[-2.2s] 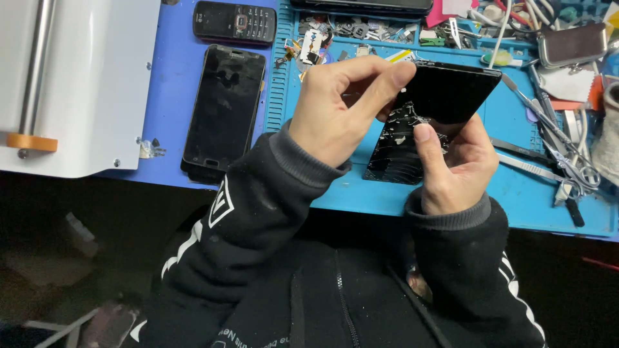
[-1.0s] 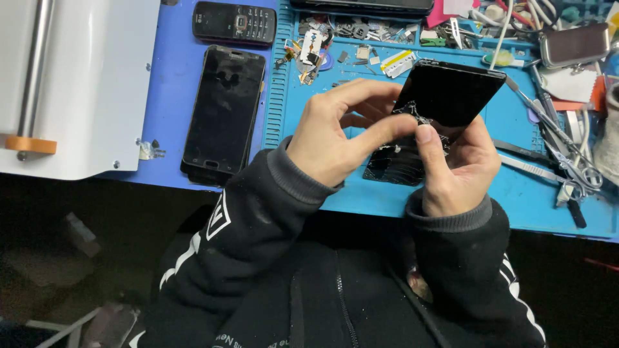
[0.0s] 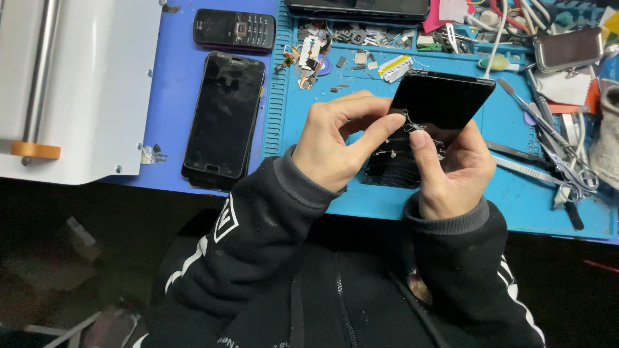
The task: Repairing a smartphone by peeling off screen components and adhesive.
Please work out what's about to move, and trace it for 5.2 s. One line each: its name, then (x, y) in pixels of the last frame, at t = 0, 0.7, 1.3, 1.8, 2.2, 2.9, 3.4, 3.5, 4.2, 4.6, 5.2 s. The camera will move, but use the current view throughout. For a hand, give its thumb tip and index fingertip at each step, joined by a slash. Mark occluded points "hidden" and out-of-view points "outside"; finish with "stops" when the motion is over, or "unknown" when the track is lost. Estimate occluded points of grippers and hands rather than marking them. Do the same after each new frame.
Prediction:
left hand: (396, 125)/(401, 114) (394, 130)/(401, 113) (388, 126)/(400, 97) (391, 133)/(401, 112) (389, 133)/(400, 112) (391, 132)/(397, 112) (389, 132)/(399, 108) (390, 130)/(400, 105) (391, 130)/(401, 111) (388, 130)/(402, 107) (388, 130)/(401, 104)
right hand: (417, 135)/(428, 112) (417, 135)/(430, 112) (430, 132)/(435, 108) (405, 99)/(440, 77) (414, 108)/(439, 83) (409, 102)/(445, 78) (413, 101)/(440, 81) (409, 105)/(442, 81) (411, 116)/(441, 79) (402, 117)/(438, 86) (402, 119)/(436, 84)

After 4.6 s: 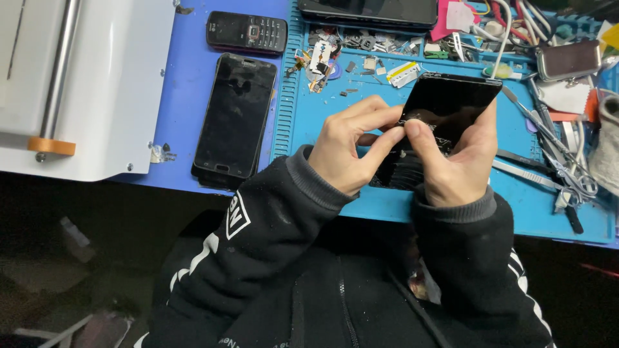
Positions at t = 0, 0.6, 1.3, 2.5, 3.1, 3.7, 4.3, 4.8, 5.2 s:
right hand: (411, 121)/(446, 92) (411, 124)/(444, 90) (421, 119)/(439, 95) (425, 124)/(438, 103) (422, 126)/(436, 98) (431, 126)/(443, 91) (417, 126)/(437, 92) (409, 130)/(436, 97) (409, 124)/(442, 91)

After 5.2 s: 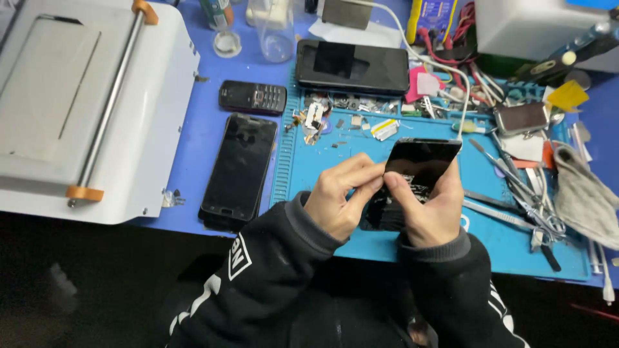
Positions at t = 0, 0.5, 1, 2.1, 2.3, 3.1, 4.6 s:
right hand: (391, 175)/(416, 149) (391, 175)/(415, 152) (393, 173)/(414, 152) (401, 183)/(420, 158) (392, 175)/(416, 156) (391, 183)/(419, 152) (393, 185)/(418, 148)

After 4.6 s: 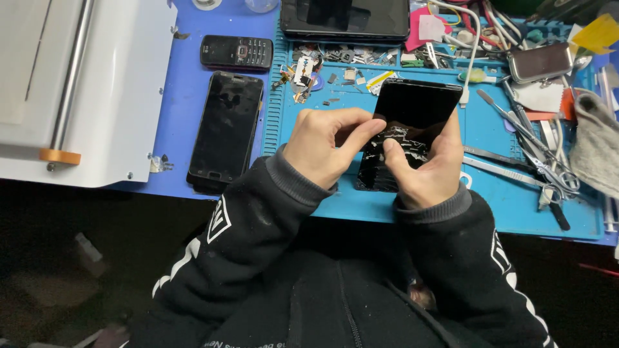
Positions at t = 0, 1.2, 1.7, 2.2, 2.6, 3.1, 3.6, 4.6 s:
left hand: (379, 128)/(377, 123) (380, 137)/(382, 129) (376, 144)/(380, 128) (374, 143)/(384, 123) (381, 132)/(383, 122) (382, 127)/(383, 119) (376, 139)/(387, 116) (378, 141)/(378, 128)
right hand: (389, 141)/(417, 98) (391, 144)/(418, 104) (392, 141)/(418, 104) (393, 144)/(418, 102) (391, 143)/(418, 102) (390, 143)/(418, 104) (391, 143)/(417, 107) (390, 147)/(415, 112)

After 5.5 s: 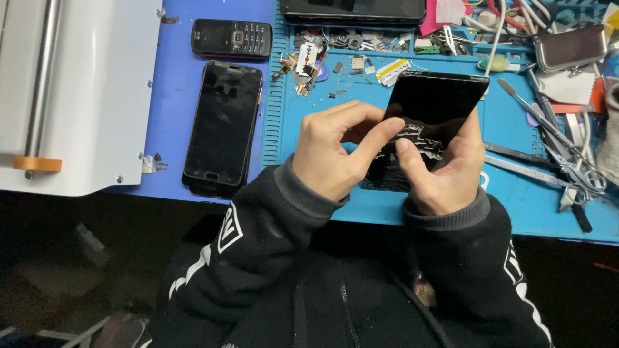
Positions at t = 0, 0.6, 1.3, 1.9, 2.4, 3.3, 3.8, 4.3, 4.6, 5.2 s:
left hand: (395, 128)/(389, 121) (390, 135)/(389, 130) (389, 134)/(389, 125) (393, 130)/(389, 127) (386, 153)/(393, 132) (384, 140)/(383, 130) (384, 140)/(386, 130) (390, 161)/(393, 127) (381, 145)/(384, 125) (381, 133)/(384, 123)

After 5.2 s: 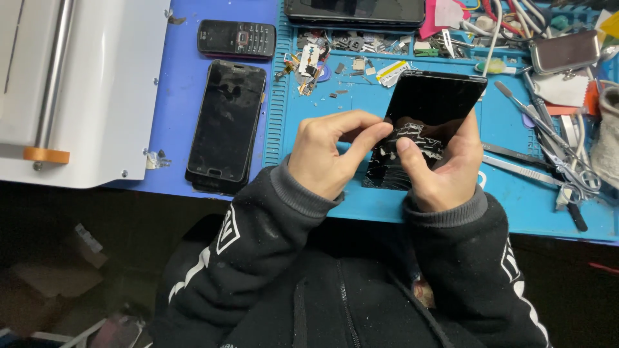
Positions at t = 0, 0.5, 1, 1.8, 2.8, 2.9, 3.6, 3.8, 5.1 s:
left hand: (382, 132)/(385, 123) (385, 161)/(389, 129) (378, 160)/(385, 139) (387, 147)/(386, 131) (394, 140)/(394, 125) (393, 143)/(394, 124) (392, 148)/(404, 121) (392, 149)/(402, 120) (389, 148)/(394, 123)
right hand: (402, 140)/(429, 101) (403, 140)/(430, 101) (406, 141)/(432, 96) (406, 141)/(430, 97) (406, 142)/(431, 97) (410, 139)/(431, 97) (401, 139)/(435, 94) (407, 137)/(434, 95) (404, 128)/(436, 87)

